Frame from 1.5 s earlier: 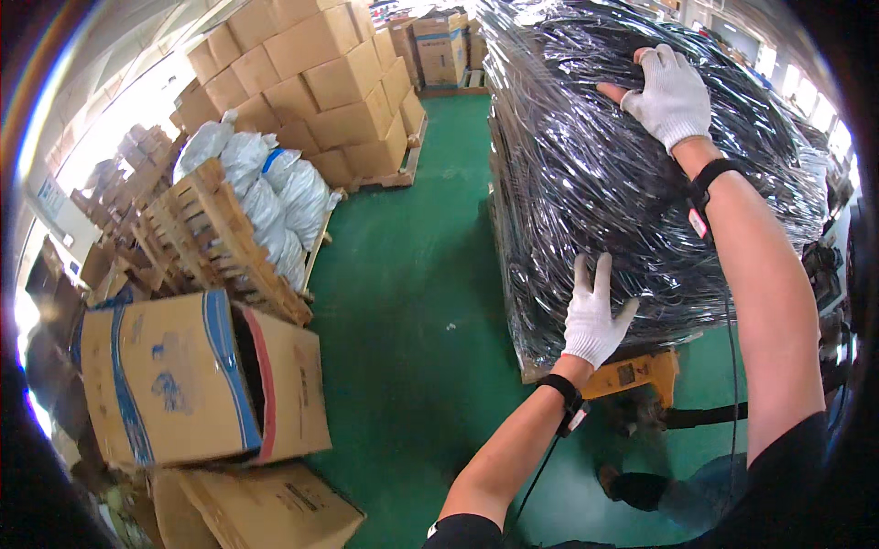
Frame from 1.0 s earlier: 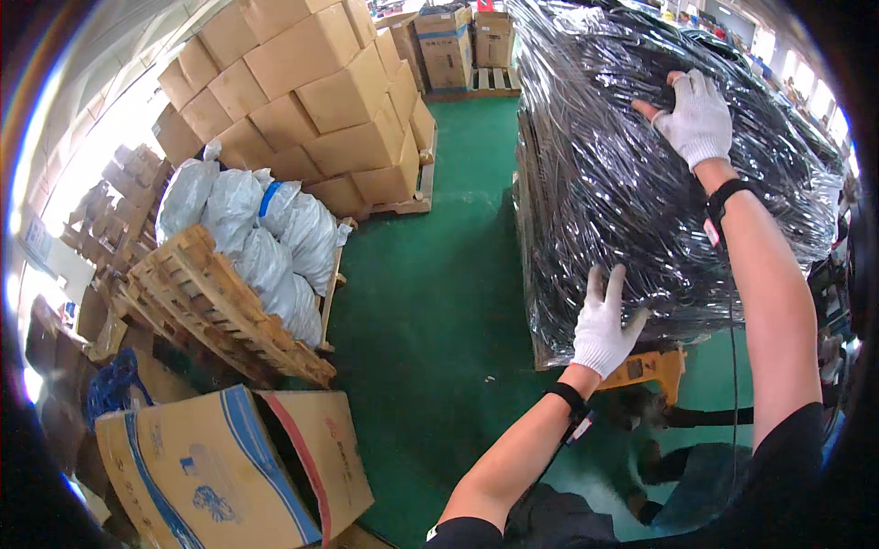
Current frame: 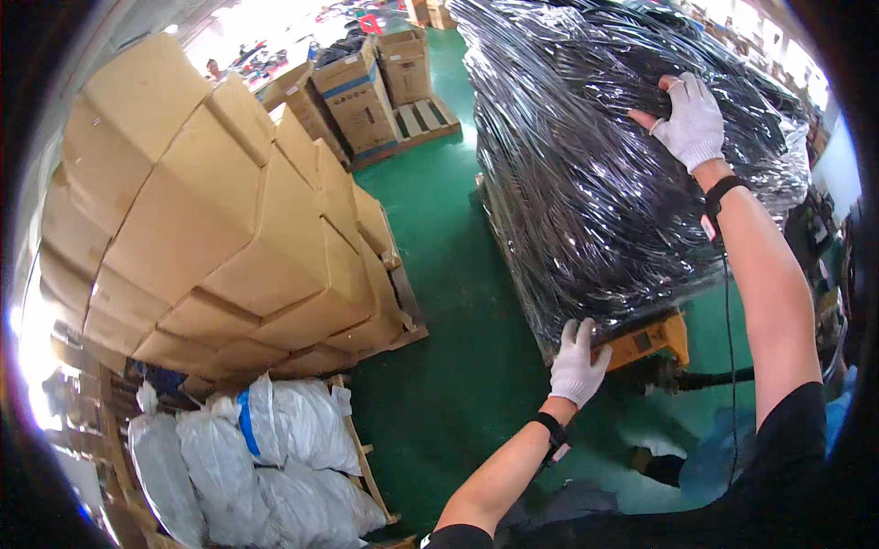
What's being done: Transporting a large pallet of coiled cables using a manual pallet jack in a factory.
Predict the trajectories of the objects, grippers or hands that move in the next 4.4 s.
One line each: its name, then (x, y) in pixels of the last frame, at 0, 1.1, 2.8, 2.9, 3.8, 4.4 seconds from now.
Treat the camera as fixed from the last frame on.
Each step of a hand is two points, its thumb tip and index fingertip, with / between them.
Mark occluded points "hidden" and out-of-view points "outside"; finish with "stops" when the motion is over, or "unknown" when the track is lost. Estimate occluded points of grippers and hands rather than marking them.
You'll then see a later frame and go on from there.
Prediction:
plastic-wrapped pallet of black cables: (618, 165) (519, 63) (527, 11) (532, 9) (517, 4) (537, 17)
left hand: (607, 348)/(587, 318) (527, 177)/(513, 161) (454, 37)/(448, 25) (454, 30)/(448, 18) outside outside
right hand: (639, 112)/(667, 83) (544, 32)/(566, 26) (481, 9)/(503, 14) (481, 10)/(503, 15) (500, 13)/(513, 13) (499, 11)/(512, 15)

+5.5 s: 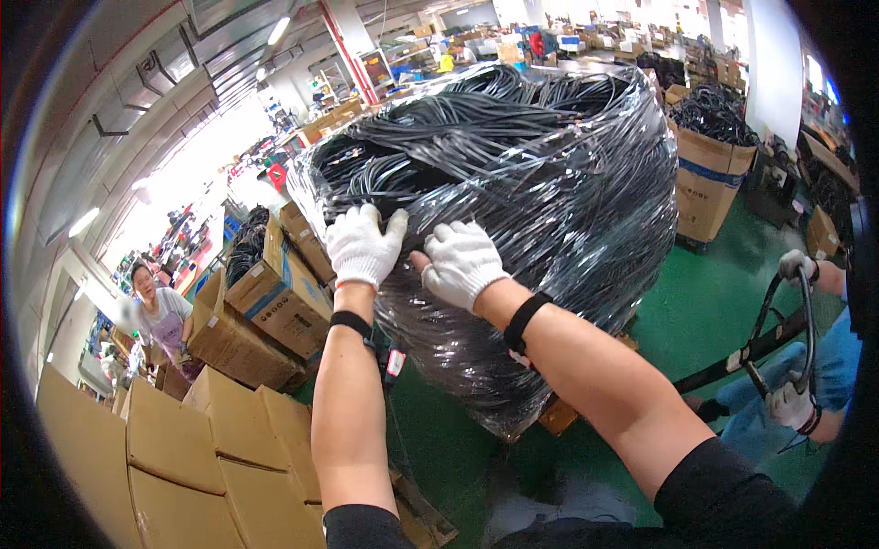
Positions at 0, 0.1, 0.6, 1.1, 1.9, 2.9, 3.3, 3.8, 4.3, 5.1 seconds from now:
plastic-wrapped pallet of black cables: (501, 226) (502, 224) (532, 214) (516, 227) (492, 230) (458, 275) (472, 270) (496, 298) (597, 272) (652, 273)
left hand: (403, 215)/(373, 221) (402, 217)/(373, 226) (404, 216)/(374, 225) (408, 218)/(375, 228) (416, 225)/(384, 233) (472, 233)/(440, 233) (477, 239)/(445, 244) (506, 249)/(468, 252) (520, 268)/(475, 279) (541, 285)/(496, 306)
right hand: (414, 259)/(433, 254) (415, 261)/(433, 257) (423, 253)/(437, 257) (429, 262)/(443, 262) (442, 263)/(456, 264) (509, 268)/(519, 267) (515, 279)/(521, 272) (544, 289)/(549, 279) (550, 314)/(556, 307) (573, 334)/(579, 332)

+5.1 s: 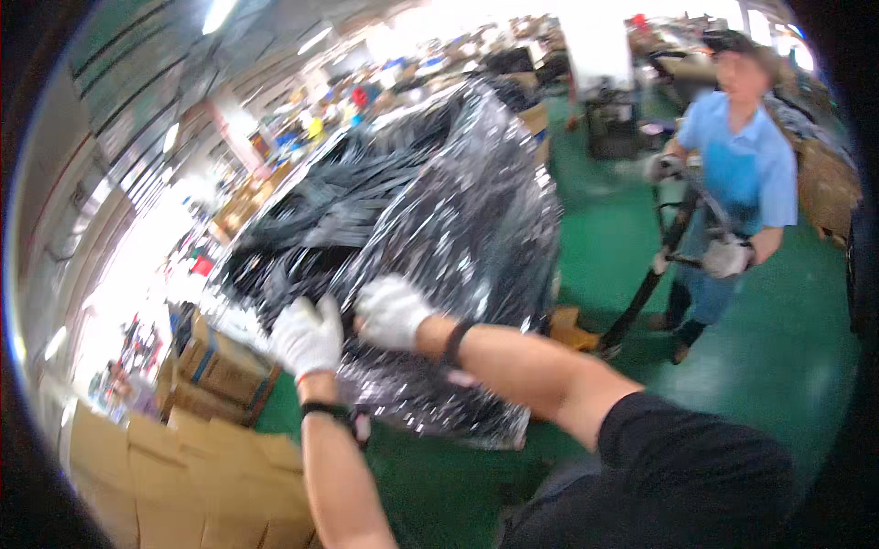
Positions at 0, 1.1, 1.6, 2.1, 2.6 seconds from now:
plastic-wrapped pallet of black cables: (419, 261) (358, 310) (368, 300) (365, 305) (361, 305)
left hand: (326, 297)/(309, 318) (336, 290)/(320, 305) (336, 290)/(324, 306) (333, 290)/(323, 305) (324, 298)/(316, 311)
right hand: (362, 322)/(375, 320) (386, 309)/(388, 300) (388, 312)/(391, 305) (384, 307)/(388, 302) (375, 316)/(379, 310)

